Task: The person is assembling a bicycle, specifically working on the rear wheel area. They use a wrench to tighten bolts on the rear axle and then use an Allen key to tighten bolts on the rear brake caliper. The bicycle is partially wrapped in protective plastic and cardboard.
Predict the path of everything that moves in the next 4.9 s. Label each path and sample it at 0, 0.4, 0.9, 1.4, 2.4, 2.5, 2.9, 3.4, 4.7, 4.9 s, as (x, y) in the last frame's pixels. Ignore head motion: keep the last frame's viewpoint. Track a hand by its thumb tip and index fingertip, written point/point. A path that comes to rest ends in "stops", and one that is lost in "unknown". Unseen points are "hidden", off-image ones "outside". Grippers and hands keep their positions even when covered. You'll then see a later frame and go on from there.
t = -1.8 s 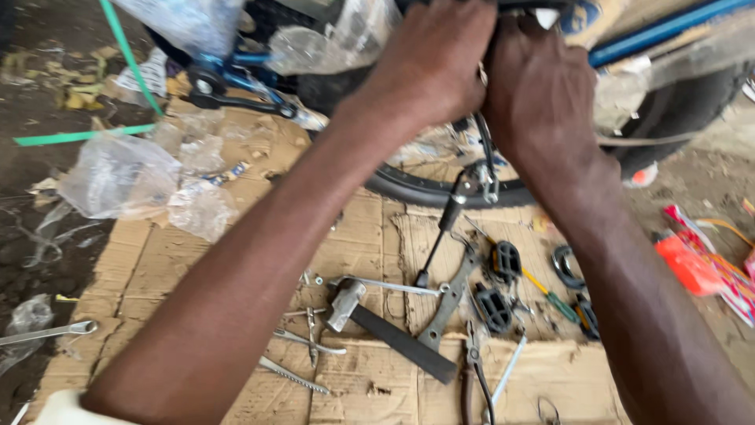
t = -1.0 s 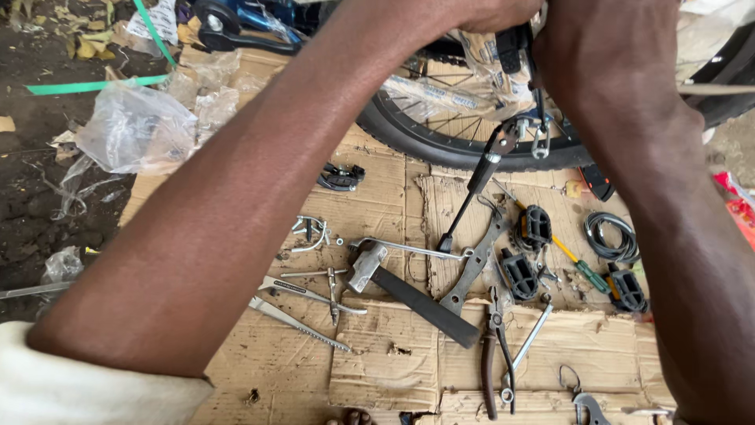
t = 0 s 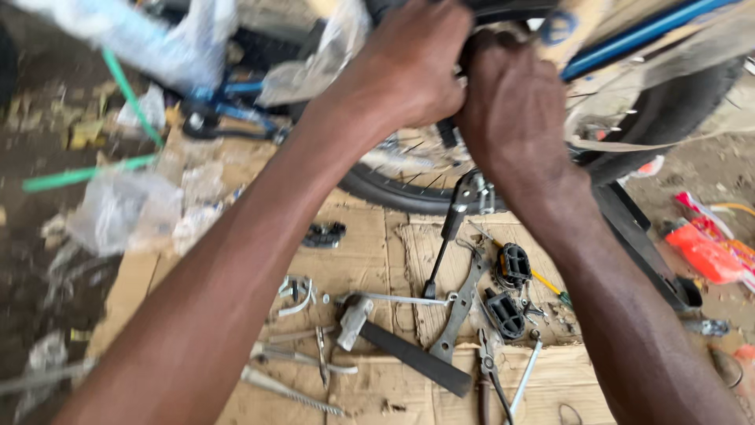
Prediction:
left hand: (435, 81)/(445, 54) (432, 81)/(440, 54) (425, 85)/(432, 59) (439, 89)/(455, 33) (444, 87)/(464, 27) (452, 78)/(468, 32) (442, 88)/(459, 33) (444, 89)/(451, 48) (464, 60)/(461, 34) (441, 79)/(459, 64)
right hand: (493, 76)/(491, 68) (490, 85)/(491, 59) (491, 80)/(490, 59) (492, 81)/(488, 51) (488, 79)/(489, 58) (484, 77)/(488, 66) (489, 84)/(485, 49) (484, 81)/(482, 69) (327, 328)/(326, 314) (312, 355)/(320, 327)

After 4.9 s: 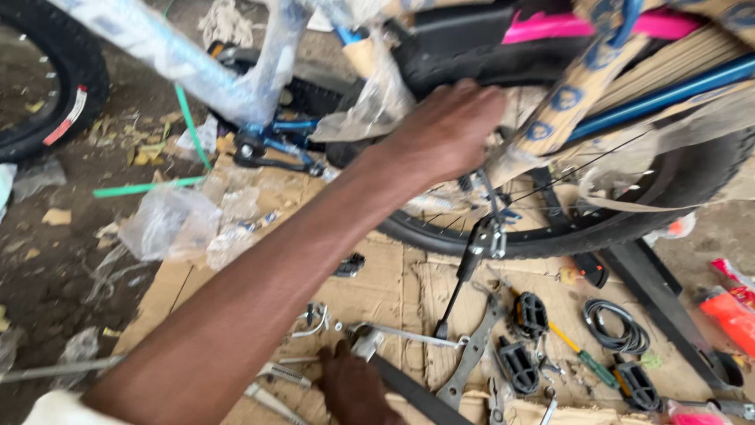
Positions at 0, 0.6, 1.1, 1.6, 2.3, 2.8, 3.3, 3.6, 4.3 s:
silver socket wrench with sliding handle bar: (297, 360) (294, 377) (321, 379) (472, 198) (542, 180) (564, 142) (554, 133) (553, 142) (553, 140)
left hand: (467, 134)/(484, 121) (470, 116)/(472, 119) (460, 129)/(468, 126) (468, 120)/(469, 129) (461, 141)/(469, 133) (447, 121)/(465, 130) (452, 129)/(472, 128) (454, 132)/(465, 133) (463, 129)/(474, 140)
right hand: (319, 387)/(331, 359) (316, 366)/(313, 357) (343, 367)/(335, 356) (565, 276)/(517, 213) (549, 198)/(579, 158) (576, 151)/(602, 134) (571, 146)/(589, 130) (567, 151)/(587, 137) (572, 150)/(585, 135)

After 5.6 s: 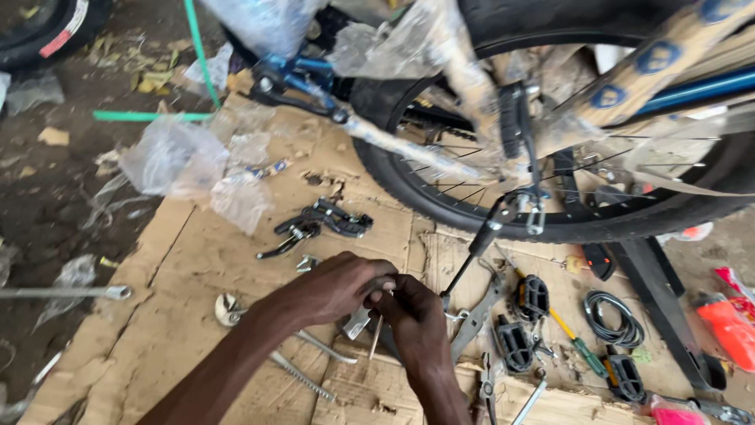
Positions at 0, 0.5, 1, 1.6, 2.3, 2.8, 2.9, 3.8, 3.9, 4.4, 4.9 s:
silver socket wrench with sliding handle bar: (379, 321) (376, 300) (384, 293) (395, 273) (393, 270) (386, 257) (385, 259) (652, 146) (650, 94) (582, 100) (538, 122)
left hand: (373, 291)/(380, 289) (368, 291)/(356, 306) (369, 289)/(361, 307) (353, 266)/(373, 261) (326, 265)/(350, 243) (371, 238)/(370, 270) (371, 236)/(373, 268) (431, 189)/(438, 182) (445, 147)/(459, 132) (540, 109)/(565, 92) (515, 88)/(561, 64)
right hand: (378, 296)/(372, 291) (378, 312)/(376, 302) (392, 293)/(390, 289) (405, 274)/(397, 278) (396, 279)/(392, 267) (389, 270)/(390, 257) (386, 271)/(388, 256) (648, 165)/(666, 146) (660, 116)/(689, 87) (592, 103)/(608, 89) (552, 142)/(563, 93)

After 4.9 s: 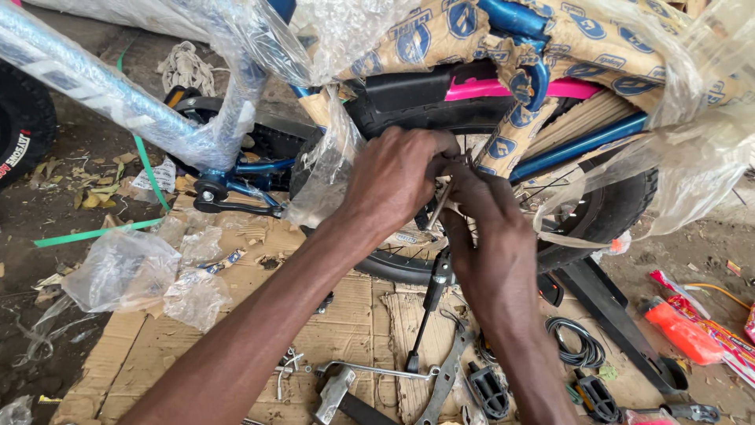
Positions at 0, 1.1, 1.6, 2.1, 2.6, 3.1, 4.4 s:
silver socket wrench with sliding handle bar: (444, 195) (453, 173) (442, 173) (452, 138) (453, 147) (463, 183) (460, 165)
left hand: (421, 170)/(450, 148) (427, 161)/(451, 155) (436, 201)/(453, 143) (471, 132)/(453, 146) (443, 174)/(454, 160) (440, 172)/(447, 158) (404, 170)/(449, 153)
right hand: (457, 210)/(454, 172) (479, 200)/(460, 166) (472, 202)/(456, 150) (551, 192)/(550, 183) (571, 166)/(579, 167) (452, 210)/(470, 177) (433, 218)/(452, 168)

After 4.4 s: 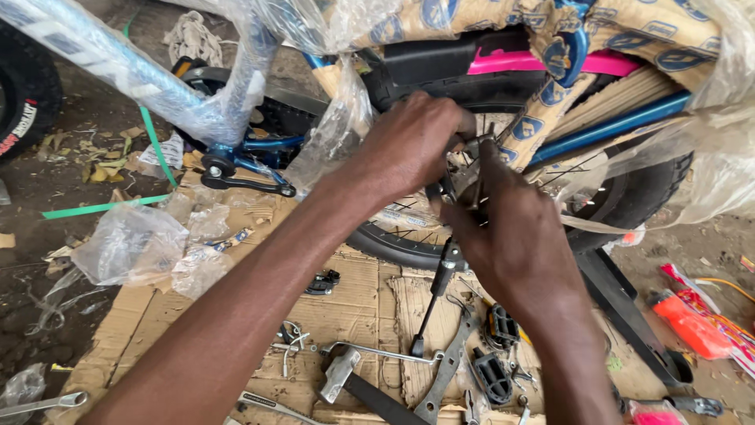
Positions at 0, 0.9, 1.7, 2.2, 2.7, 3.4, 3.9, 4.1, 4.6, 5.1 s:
silver socket wrench with sliding handle bar: (479, 145) hidden (483, 123) (479, 117) (492, 140) (495, 151) (485, 158) (484, 161) (483, 147) (473, 147)
left hand: (419, 151)/(466, 134) (417, 164)/(462, 126) (477, 126)/(467, 132) (472, 146)/(485, 130) (462, 143)/(482, 130) (472, 160)/(478, 124) (433, 162)/(466, 136) (429, 157)/(475, 132) (444, 148)/(462, 140) (410, 172)/(444, 145)
right hand: (449, 200)/(471, 148) (471, 154)/(467, 136) (510, 148)/(511, 140) (460, 154)/(488, 105) (503, 169)/(500, 150) (500, 193)/(517, 165) (478, 207)/(486, 199) (474, 211)/(489, 196) (499, 195)/(487, 165) (492, 153)/(484, 143)

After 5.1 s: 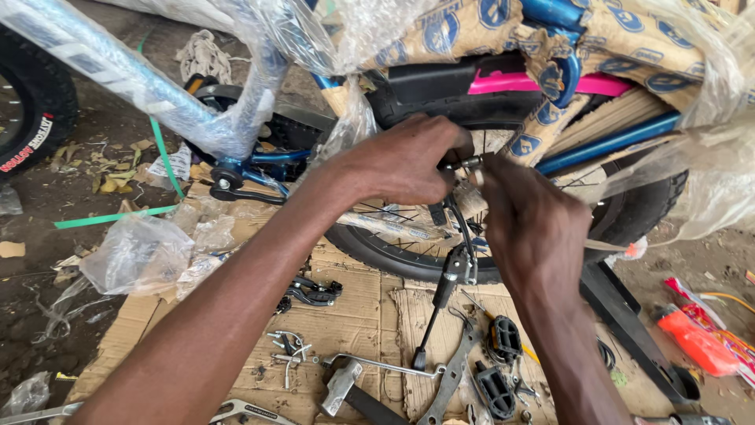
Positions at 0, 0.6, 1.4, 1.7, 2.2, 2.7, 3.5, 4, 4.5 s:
silver socket wrench with sliding handle bar: (474, 163) (463, 102) (480, 154) (482, 160) (492, 156) (485, 161) (480, 158) (461, 103) (469, 87)
left hand: (413, 186)/(446, 160) (443, 141)/(443, 146) (441, 159)/(457, 156) (462, 167)/(457, 160) (468, 158)/(473, 141) (469, 157)/(475, 147) (461, 162)/(466, 151) (452, 161)/(455, 159) (452, 151)/(447, 145)
right hand: (492, 169)/(485, 159) (477, 114)/(482, 119) (485, 179)/(479, 163) (469, 213)/(485, 179) (507, 194)/(515, 168) (472, 206)/(495, 176) (485, 220)/(482, 177) (477, 107)/(475, 121) (465, 104)/(476, 120)

